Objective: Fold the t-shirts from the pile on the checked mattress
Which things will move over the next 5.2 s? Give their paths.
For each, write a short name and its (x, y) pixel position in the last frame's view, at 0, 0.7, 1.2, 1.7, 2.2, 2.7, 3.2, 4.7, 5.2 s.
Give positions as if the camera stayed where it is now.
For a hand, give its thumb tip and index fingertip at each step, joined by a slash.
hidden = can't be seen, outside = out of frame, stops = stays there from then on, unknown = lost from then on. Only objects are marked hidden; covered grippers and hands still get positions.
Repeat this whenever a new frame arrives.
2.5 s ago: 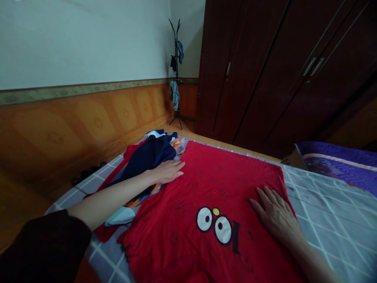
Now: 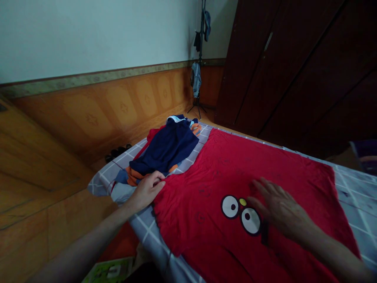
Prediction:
left hand: (165, 181)/(165, 180) (160, 184)/(161, 175) (173, 181)/(171, 182) (177, 186)/(176, 190) (173, 179)/(178, 169) (160, 180)/(158, 178) (157, 189)/(151, 191) (163, 233)/(180, 229) (191, 183)/(197, 183)

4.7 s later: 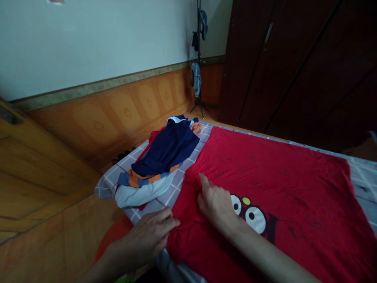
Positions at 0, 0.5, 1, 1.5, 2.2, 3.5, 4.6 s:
red t-shirt with cartoon eyes: (249, 193) (250, 193) (250, 192) (250, 193) (250, 193) (250, 195) (260, 195)
left hand: (164, 234)/(181, 230) (191, 183)/(198, 182) (192, 180)/(198, 174) (198, 177)/(197, 177) (199, 179)/(195, 174) (202, 227)/(212, 195) outside/(368, 264)
right hand: (206, 194)/(200, 176) (169, 246)/(170, 241) (168, 248)/(170, 245) (166, 248)/(169, 245) (196, 224)/(193, 223) outside outside/(279, 270)

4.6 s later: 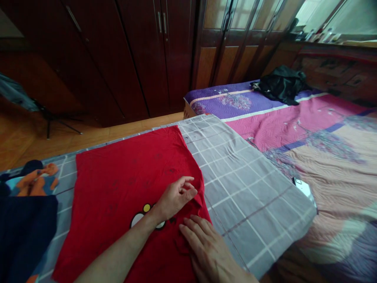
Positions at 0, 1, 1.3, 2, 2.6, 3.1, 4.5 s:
left hand: (197, 190)/(195, 180) (194, 193)/(188, 198) (188, 192)/(191, 188) (198, 197)/(199, 181) (198, 195)/(200, 185) (200, 190)/(199, 187) (204, 199)/(208, 188)
right hand: (198, 256)/(178, 231) (216, 264)/(202, 254) (214, 274)/(204, 261) (215, 176)/(208, 180) (213, 188)/(204, 189) (210, 229)/(211, 222) (203, 163)/(202, 165)

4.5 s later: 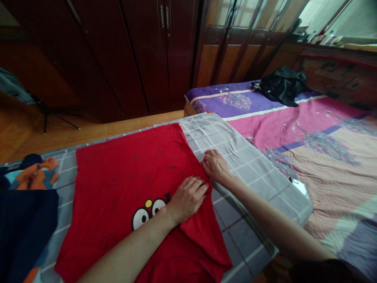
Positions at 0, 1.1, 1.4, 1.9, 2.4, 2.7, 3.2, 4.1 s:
left hand: (205, 196)/(210, 186) (215, 216)/(218, 196) (216, 215)/(217, 197) (216, 216)/(217, 196) (216, 215)/(216, 196) (216, 215)/(216, 196) (215, 217)/(216, 195) (215, 216)/(213, 185)
right hand: (204, 161)/(203, 163) (190, 143)/(190, 144) (189, 144)/(190, 146) (189, 141)/(191, 139) (183, 137)/(186, 133) (184, 135)/(186, 132) (182, 129)/(185, 126) (184, 133)/(184, 125)

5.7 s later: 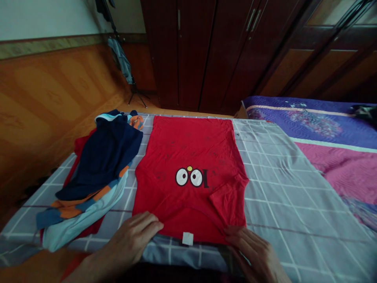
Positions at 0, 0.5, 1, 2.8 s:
left hand: (147, 231)/(163, 231) (151, 229)/(163, 231) (150, 167)/(155, 169) (185, 126)/(182, 119)

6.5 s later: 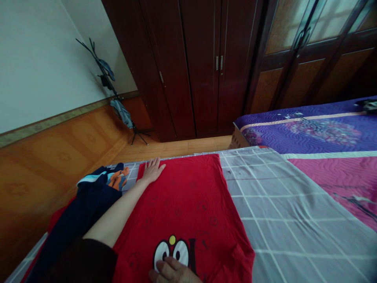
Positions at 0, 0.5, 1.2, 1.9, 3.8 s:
red t-shirt with cartoon eyes: (173, 226) (173, 229) (172, 229) (173, 227) (165, 232)
left hand: (168, 167)/(165, 159) (177, 205)/(178, 186) (203, 237)/(209, 211) (145, 211)/(145, 194) outside

